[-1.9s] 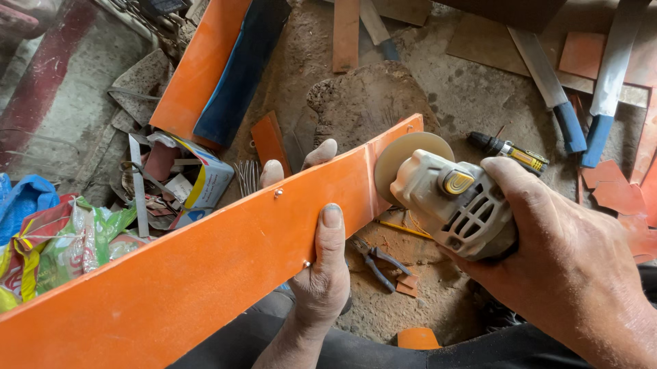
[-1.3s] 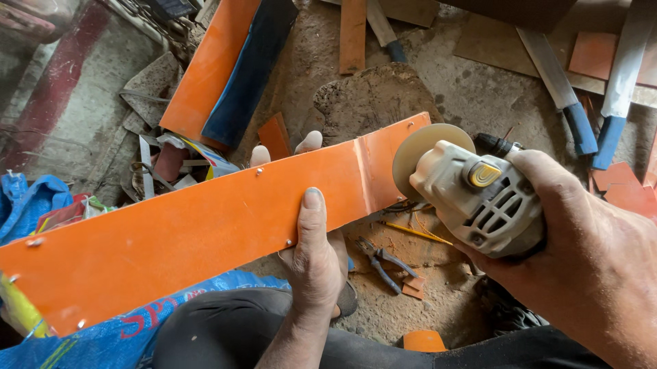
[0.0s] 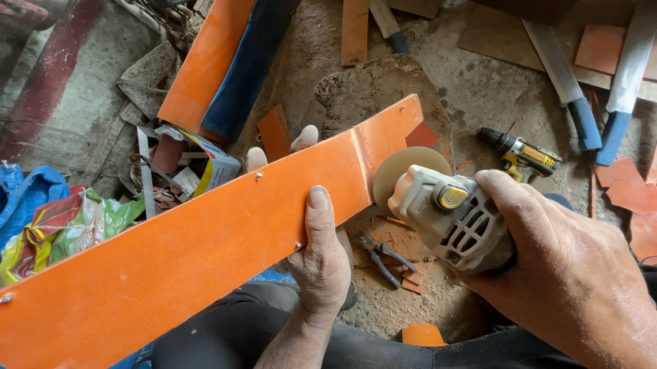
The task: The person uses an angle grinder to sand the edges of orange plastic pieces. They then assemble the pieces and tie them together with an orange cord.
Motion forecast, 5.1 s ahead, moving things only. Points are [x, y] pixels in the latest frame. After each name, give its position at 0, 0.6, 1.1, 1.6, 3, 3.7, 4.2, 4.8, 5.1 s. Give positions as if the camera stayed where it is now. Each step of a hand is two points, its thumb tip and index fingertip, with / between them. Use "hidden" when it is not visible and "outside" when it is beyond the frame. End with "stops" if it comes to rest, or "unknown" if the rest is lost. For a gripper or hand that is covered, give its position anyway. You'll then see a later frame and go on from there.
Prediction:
left hand: [314, 194]/[255, 154] [317, 193]/[257, 156] [316, 197]/[281, 155] [316, 197]/[265, 159] [313, 196]/[256, 157] [313, 195]/[257, 153] [313, 197]/[257, 155] [317, 195]/[261, 154] [321, 198]/[264, 154]
right hand: [460, 275]/[485, 167] [458, 271]/[480, 172] [454, 269]/[484, 165] stops

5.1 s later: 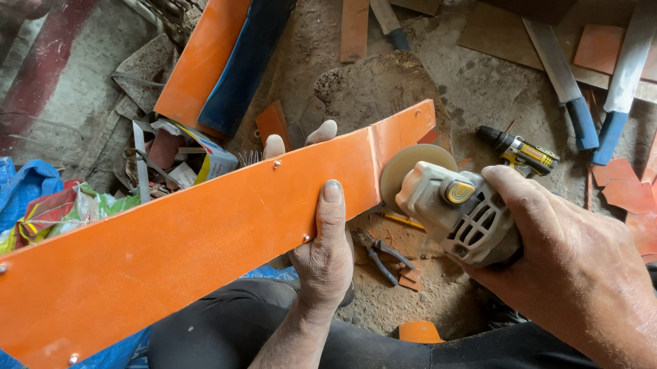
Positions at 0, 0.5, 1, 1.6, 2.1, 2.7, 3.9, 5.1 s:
angle grinder: [452, 208] [461, 202] [462, 200] [470, 192] [500, 181] [468, 195] [532, 165] [577, 140]
long notched orange plastic sheath: [218, 232] [222, 230] [224, 229] [239, 216] [261, 184] [247, 185] [354, 196] [353, 131]
left hand: [332, 190]/[275, 145] [330, 190]/[276, 146] [337, 191]/[279, 142] [342, 192]/[293, 139] [327, 178]/[291, 131] [324, 176]/[284, 130] [333, 148]/[392, 167] [357, 143]/[337, 127]
right hand: [458, 262]/[494, 163] [459, 250]/[504, 166] [458, 250]/[503, 163] [465, 238]/[512, 152] [478, 230]/[518, 169] [468, 246]/[516, 160] [496, 231]/[531, 159] [521, 204]/[579, 131]

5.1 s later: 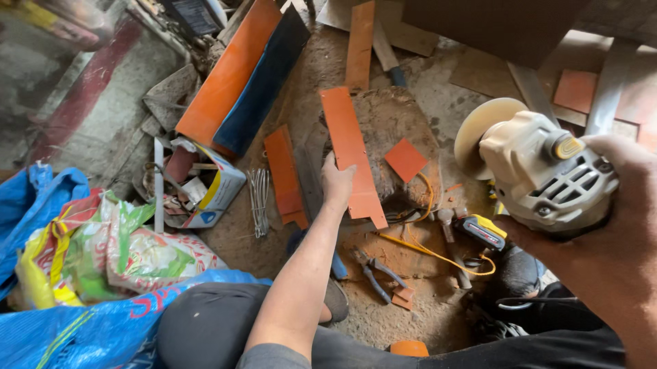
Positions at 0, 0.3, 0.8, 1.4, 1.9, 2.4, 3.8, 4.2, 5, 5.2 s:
angle grinder: [542, 169] [542, 169] [550, 173] [519, 168] [511, 169] [513, 165] [444, 207] [427, 215] [418, 219] [420, 219]
long notched orange plastic sheath: [351, 154] [341, 128] stops
small square orange plastic piece: [406, 160] [406, 160] [407, 142] [354, 166] [325, 164] [338, 172] [337, 154] [335, 156] [344, 165] [343, 165]
left hand: [356, 165]/[337, 150] [417, 172]/[389, 136] [385, 137]/[398, 119] [343, 172]/[331, 140] [311, 159]/[309, 133] [378, 195]/[317, 146] [291, 156]/[332, 130] [295, 167]/[334, 135] [306, 171]/[345, 144] [307, 172]/[345, 146]
right hand: [497, 224]/[542, 162] [507, 221]/[590, 148] [514, 221]/[600, 151] [483, 218]/[532, 149] [482, 226]/[492, 177] [481, 217]/[533, 148] [431, 248]/[478, 169] [428, 256]/[459, 176] [430, 264]/[451, 182] [432, 267]/[453, 185]

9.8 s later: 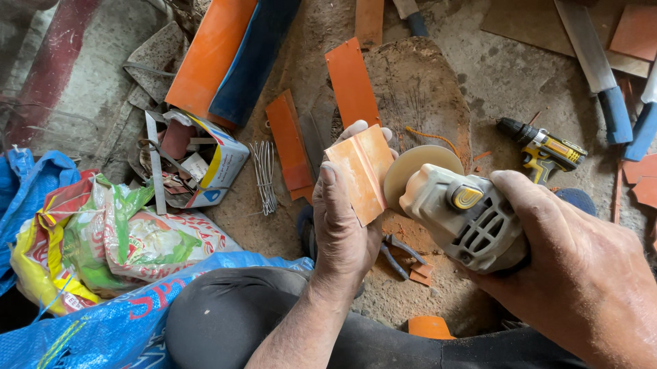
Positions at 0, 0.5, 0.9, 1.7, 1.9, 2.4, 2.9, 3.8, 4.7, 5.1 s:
small square orange plastic piece: [361, 173] [366, 175] [368, 177] [369, 178] [369, 179] [370, 181] [374, 185] [370, 183] [376, 188] [379, 191]
left hand: [322, 169]/[360, 133] [325, 171]/[362, 132] [327, 173]/[366, 135] [330, 176]/[369, 137] [329, 174]/[369, 136] [333, 177]/[370, 140] [336, 176]/[377, 145] [331, 178]/[373, 145] [338, 179]/[378, 148] [341, 185]/[382, 151]
right hand: [464, 267]/[500, 170] [467, 268]/[501, 178] [465, 267]/[500, 175] [463, 264]/[501, 173] [466, 264]/[504, 172] [463, 264]/[500, 171] [462, 261]/[514, 164] [468, 267]/[504, 177] [465, 264]/[510, 167] [466, 263]/[515, 164]

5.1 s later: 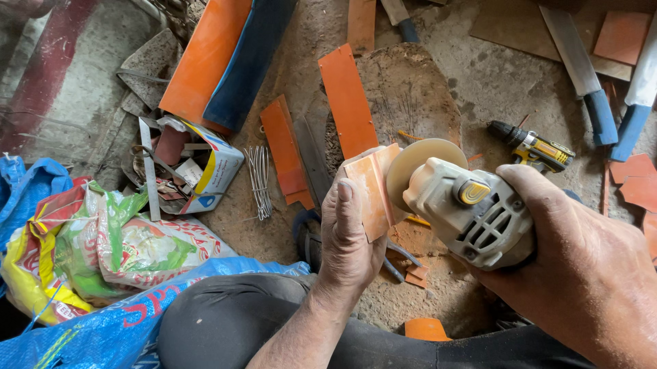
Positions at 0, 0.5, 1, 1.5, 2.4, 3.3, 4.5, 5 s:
angle grinder: [464, 207] [462, 210] [466, 206] [470, 203] [473, 200] [482, 199] [488, 194] [480, 195]
small square orange plastic piece: [376, 192] [380, 194] [382, 193] [386, 194] [391, 199] [397, 206] stops
left hand: [339, 186]/[378, 153] [343, 187]/[383, 153] [347, 188]/[387, 155] [349, 187]/[390, 156] [356, 191]/[394, 162] [365, 197]/[401, 163] stops
right hand: [462, 262]/[508, 165] [460, 264]/[506, 171] [461, 263]/[514, 165] [466, 256]/[519, 161] [463, 254]/[522, 160] [469, 247]/[532, 160] [475, 244]/[537, 152] [480, 252]/[529, 159]

